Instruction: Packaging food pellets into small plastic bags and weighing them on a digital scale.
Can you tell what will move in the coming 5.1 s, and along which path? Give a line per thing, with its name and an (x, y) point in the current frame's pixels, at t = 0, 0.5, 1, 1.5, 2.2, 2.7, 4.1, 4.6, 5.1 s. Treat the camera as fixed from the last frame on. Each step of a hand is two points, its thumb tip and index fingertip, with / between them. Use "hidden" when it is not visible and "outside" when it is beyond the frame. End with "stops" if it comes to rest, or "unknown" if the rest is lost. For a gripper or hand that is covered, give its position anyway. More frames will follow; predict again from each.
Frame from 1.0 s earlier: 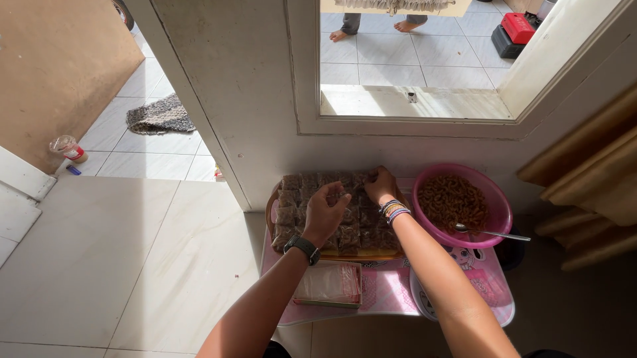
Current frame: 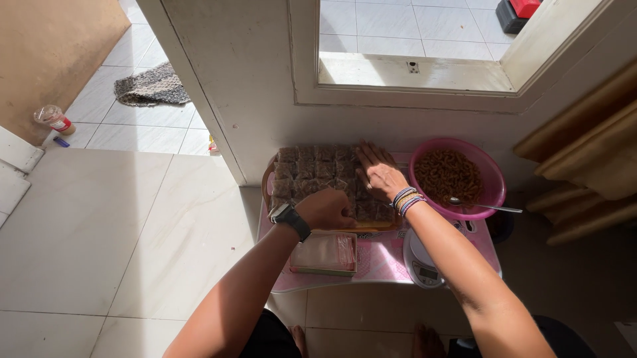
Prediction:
metal spoon: (484, 206) (484, 206) (484, 206) (484, 206) (484, 206) (484, 206) (465, 209) (466, 197) (441, 201)
small clear plastic bag: hidden hidden hidden (344, 232) (387, 212) (394, 208) (386, 207) stops
left hand: (354, 220)/(340, 224) (343, 252)/(335, 238) (344, 259)/(333, 242) (343, 233)/(333, 236) (400, 233)/(399, 190) (402, 225)/(404, 190) (398, 219)/(392, 190) (401, 219)/(394, 194) (403, 218)/(396, 193)
right hand: (357, 171)/(357, 148) (408, 180)/(393, 166) (420, 209)/(409, 198) (426, 211)/(418, 198) (401, 215)/(401, 214) (411, 199)/(409, 193) (473, 208)/(471, 210) (481, 197)/(477, 200) (454, 200)/(453, 198)

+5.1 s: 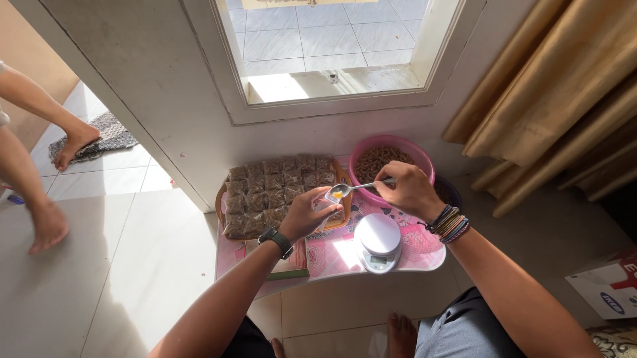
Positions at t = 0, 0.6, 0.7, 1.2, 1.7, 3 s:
metal spoon: (362, 186) (419, 185) (419, 189) (395, 189) (389, 177) (395, 193)
right hand: (379, 185)/(379, 183) (431, 178)/(432, 178) (427, 186)/(429, 182) (408, 188)/(406, 188) (408, 179)/(406, 178) (403, 191)/(402, 192)

